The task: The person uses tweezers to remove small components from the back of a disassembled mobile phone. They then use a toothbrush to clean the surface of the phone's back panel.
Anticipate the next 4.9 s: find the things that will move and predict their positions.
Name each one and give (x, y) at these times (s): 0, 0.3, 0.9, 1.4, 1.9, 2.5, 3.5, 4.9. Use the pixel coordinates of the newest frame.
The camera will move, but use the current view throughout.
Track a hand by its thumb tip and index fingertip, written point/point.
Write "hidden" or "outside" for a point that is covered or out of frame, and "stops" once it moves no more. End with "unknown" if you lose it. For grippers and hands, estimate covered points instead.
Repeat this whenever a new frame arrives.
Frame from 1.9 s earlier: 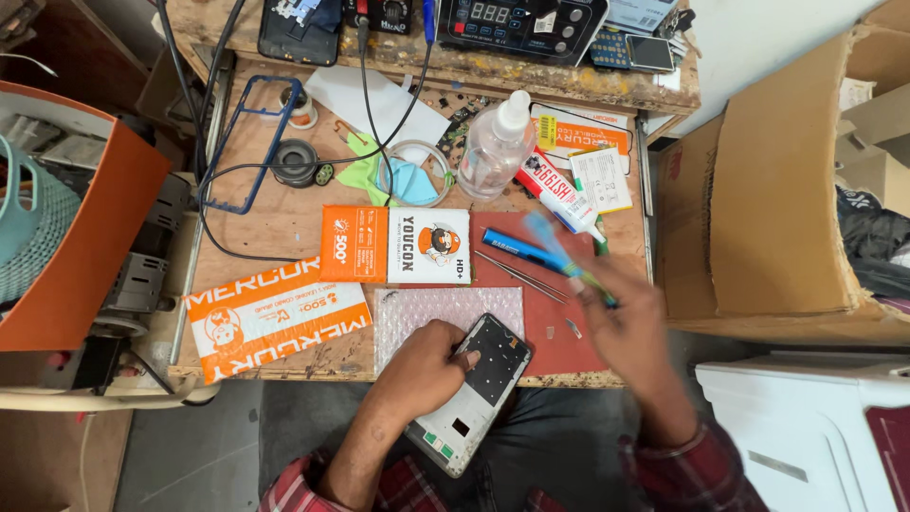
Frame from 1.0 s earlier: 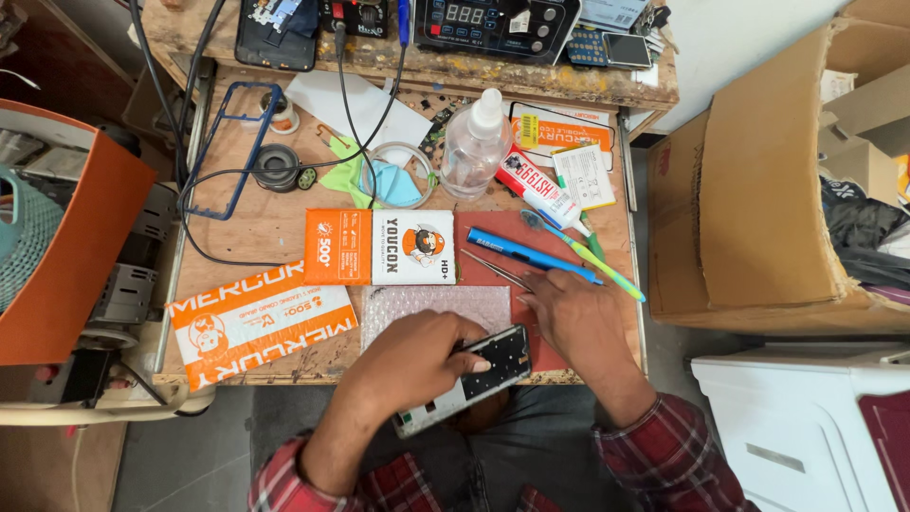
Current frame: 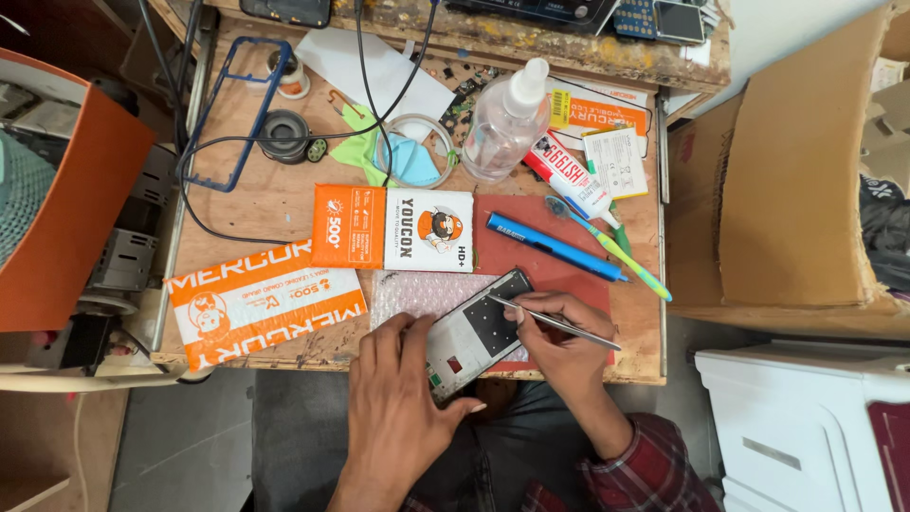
disassembled phone frame: (473, 336) (469, 338) (471, 336) (468, 339) (477, 339) (465, 344) stops
metal tweezers: (556, 323) (550, 319) (539, 330) (555, 301) (572, 272) (502, 316) (473, 310) (492, 313)
left hand: (477, 405)/(427, 311) (456, 399)/(424, 316) (454, 395)/(425, 321) (451, 398)/(425, 321) (453, 395)/(424, 320) (452, 397)/(424, 319) (449, 394)/(424, 320) (446, 392)/(408, 304)
right hand: (520, 313)/(523, 302) (514, 309)/(516, 298) (507, 316)/(510, 305) (513, 301)/(510, 294) (536, 274)/(539, 268) (493, 321)/(479, 310) (472, 323)/(456, 315) (479, 321)/(466, 315)

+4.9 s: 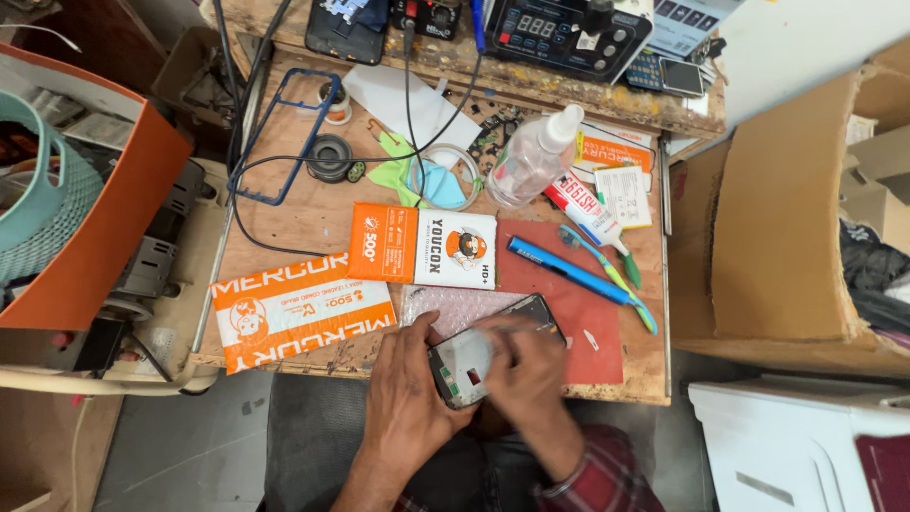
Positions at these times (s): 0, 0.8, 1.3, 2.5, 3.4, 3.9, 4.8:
disassembled phone frame: (479, 356) (507, 338) (509, 335) (508, 336) (488, 349) stops
metal tweezers: (512, 327) (468, 353) (479, 337) (473, 330) (528, 324) (500, 316) (535, 307)
left hand: (465, 402)/(434, 315) (451, 370)/(433, 313) (461, 399)/(430, 318) (464, 398)/(432, 322) (388, 354)/(346, 339) (468, 407)/(431, 340) (469, 410)/(435, 344)
right hand: (499, 334)/(488, 328) (456, 360)/(443, 354) (457, 343)/(456, 335) (455, 352)/(450, 344) (483, 333)/(488, 327) (467, 326)/(473, 324) (508, 305)/(512, 309)

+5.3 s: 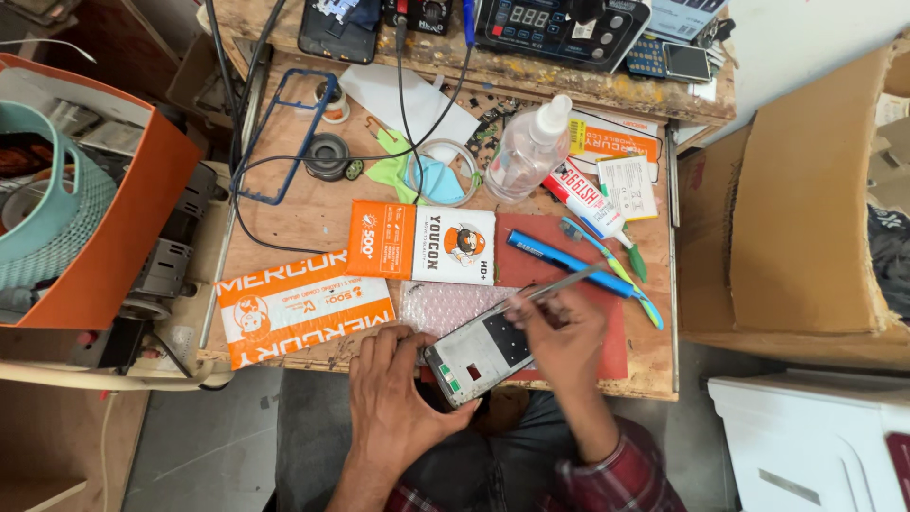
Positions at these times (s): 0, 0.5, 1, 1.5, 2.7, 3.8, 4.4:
disassembled phone frame: (491, 348) (487, 350) (492, 342) (487, 352) (487, 352) (490, 349) (504, 333)
metal tweezers: (553, 287) (538, 298) (475, 333) (522, 308) (527, 288) (572, 274) (464, 335)
right hand: (517, 298)/(521, 301) (506, 304)/(511, 303) (462, 331)/(467, 328) (505, 305)/(506, 304) (499, 302)/(504, 302) (542, 277)/(545, 279) (468, 326)/(470, 325)

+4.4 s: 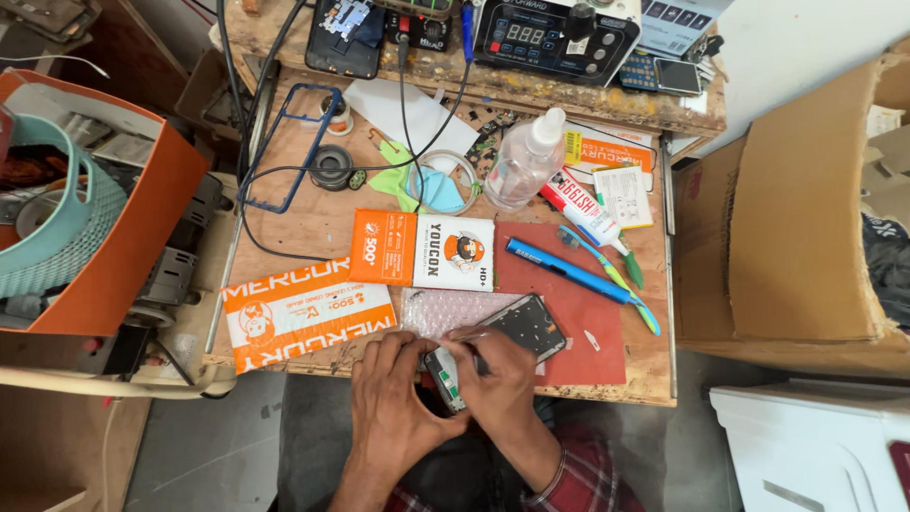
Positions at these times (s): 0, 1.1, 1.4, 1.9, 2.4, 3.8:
disassembled phone frame: (503, 338) (482, 357) (477, 362) (482, 359) stops
metal tweezers: (464, 341) (521, 297) (491, 305) (519, 286) (549, 278) (544, 286)
right hand: (468, 332)/(470, 331) (495, 311)/(498, 310) (478, 320)/(489, 325) (497, 305)/(499, 306) (518, 297)/(519, 296) (531, 282)/(532, 288)

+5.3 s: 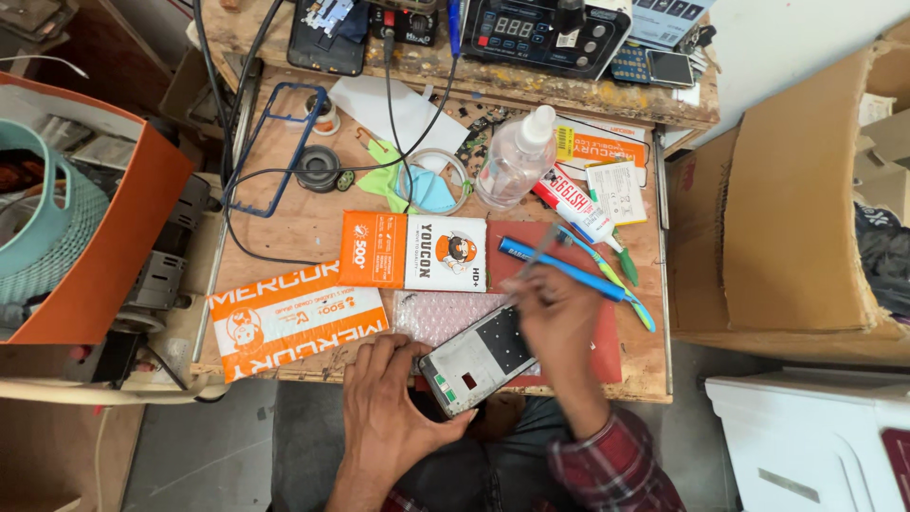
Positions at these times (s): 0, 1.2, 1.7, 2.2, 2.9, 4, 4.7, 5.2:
disassembled phone frame: (482, 356) (487, 329) (506, 302) (515, 320) (491, 293) stops
blue and green toothbrush: (610, 273) (610, 273) (610, 273) (610, 273) (601, 286) (579, 328) (510, 331) (541, 346)
metal tweezers: (535, 260) (619, 276) (666, 285) stops
left hand: (465, 411)/(427, 350) (467, 397)/(408, 338) (419, 331)/(397, 267) (468, 320)/(476, 294) (450, 284)/(464, 274) (453, 279)/(463, 276) stops
right hand: (513, 281)/(512, 282) (607, 307)/(598, 280) (562, 332)/(553, 304) (592, 312)/(583, 268) (620, 303)/(612, 278) (588, 343)/(533, 310) (524, 360)/(467, 324) (534, 362)/(482, 326)

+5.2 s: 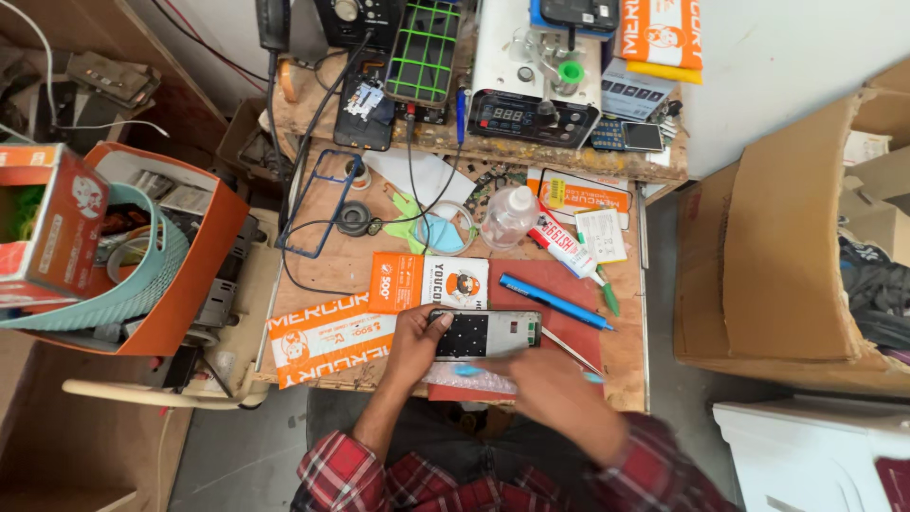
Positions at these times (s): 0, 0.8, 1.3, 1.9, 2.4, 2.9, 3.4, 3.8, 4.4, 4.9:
disassembled phone frame: (483, 334) (485, 330) (486, 332) (486, 335) (487, 333) (485, 334) (486, 335) (495, 328) (501, 361) (485, 354)
blue and green toothbrush: (526, 374) (517, 365) (542, 370) (601, 370) (600, 370) (553, 374) (656, 346) (592, 337) (561, 311) (577, 306)
left hand: (454, 318)/(462, 315) (453, 316)/(459, 315) (453, 316)/(459, 317) (453, 315)/(458, 317) (452, 314)/(458, 315) (454, 314)/(460, 314) (454, 315)/(460, 317) (458, 317)/(464, 318) (510, 361)/(510, 321) (483, 342)/(486, 301)
right hand: (509, 389)/(467, 358) (510, 393)/(470, 355) (544, 394)/(500, 358) (593, 381)/(549, 351) (596, 382)/(549, 348) (552, 389)/(502, 351) (645, 360)/(614, 323) (567, 351)/(570, 329) (533, 334)/(536, 324) (576, 314)/(570, 297)

